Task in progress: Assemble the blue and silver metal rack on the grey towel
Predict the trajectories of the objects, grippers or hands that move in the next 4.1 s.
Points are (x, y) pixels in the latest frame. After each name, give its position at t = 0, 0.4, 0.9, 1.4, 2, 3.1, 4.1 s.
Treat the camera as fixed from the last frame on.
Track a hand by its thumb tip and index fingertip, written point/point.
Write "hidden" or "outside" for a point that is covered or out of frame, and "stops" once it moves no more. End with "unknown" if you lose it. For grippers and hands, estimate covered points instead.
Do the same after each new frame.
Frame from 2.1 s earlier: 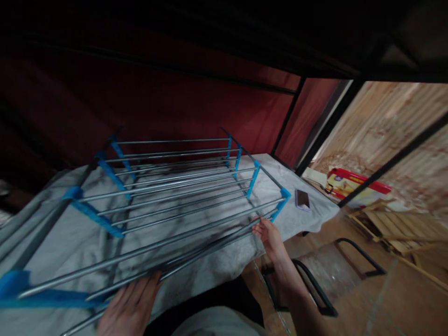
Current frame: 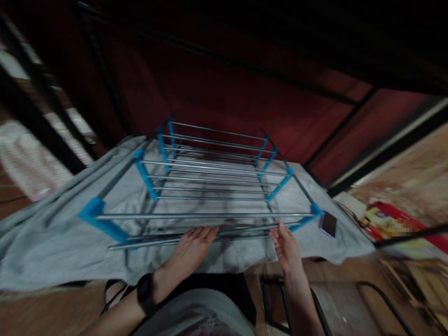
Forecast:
bunch of silver metal rods: (214, 235) (221, 233) (221, 230) (223, 230) (227, 230) (229, 227) (230, 227)
left hand: (207, 240)/(218, 232) (216, 238)/(219, 230) (216, 236)/(219, 228) (216, 235)/(220, 227) (223, 234)/(228, 228) (225, 230)/(239, 224) (231, 228)/(240, 224)
right hand: (281, 225)/(279, 227) (283, 223)/(279, 225) (283, 222)/(280, 225) (283, 222)/(280, 224) (306, 232)/(303, 231) (304, 228)/(303, 218) (303, 229)/(304, 217)

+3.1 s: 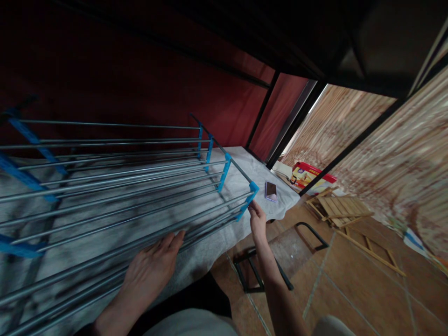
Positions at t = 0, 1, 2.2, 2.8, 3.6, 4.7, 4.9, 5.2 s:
blue and silver metal rack: (143, 191) (144, 192) (142, 191) (141, 192) (152, 209) (152, 209) (151, 210) (147, 211)
bunch of silver metal rods: (171, 245) (173, 243) (172, 244) (172, 246) (164, 261) (149, 271) (144, 274) (138, 275)
left hand: (164, 252)/(184, 235) (173, 245)/(186, 233) (182, 239)/(187, 233) (177, 243)/(189, 232) (180, 254)/(187, 239) outside outside outside
right hand: (249, 208)/(248, 199) (249, 209)/(248, 198) (249, 212)/(247, 198) (249, 213)/(247, 198) (220, 238)/(213, 227) (145, 277)/(123, 280) (133, 283)/(106, 289) (111, 292)/(85, 295)

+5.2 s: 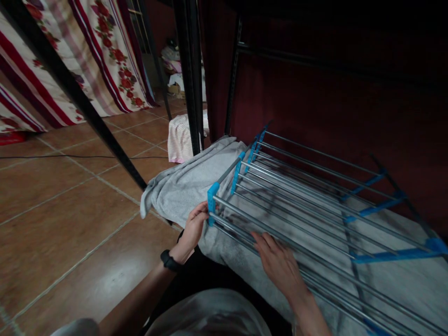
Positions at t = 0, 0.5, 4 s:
left hand: (210, 217)/(214, 206) (208, 194)/(216, 208) (208, 189)/(221, 204)
right hand: (260, 248)/(252, 235) (267, 247)/(253, 232) (242, 229)/(237, 228)

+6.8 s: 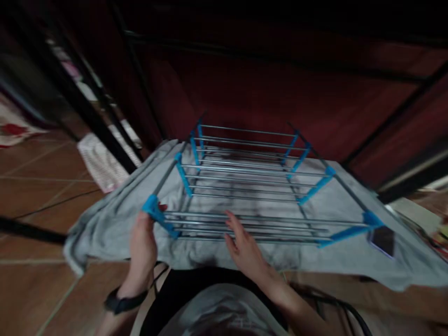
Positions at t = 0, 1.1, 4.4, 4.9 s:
blue and silver metal rack: (245, 187) (244, 191) (261, 170) (261, 172)
bunch of silver metal rods: (244, 229) (238, 237) (270, 213) (267, 214)
left hand: (151, 210)/(166, 206) (137, 205)/(160, 207) (346, 223)/(360, 222) (344, 221)/(357, 221)
right hand: (226, 236)/(223, 215) (220, 222)/(216, 216) (359, 224)/(358, 210) (353, 225)/(354, 210)

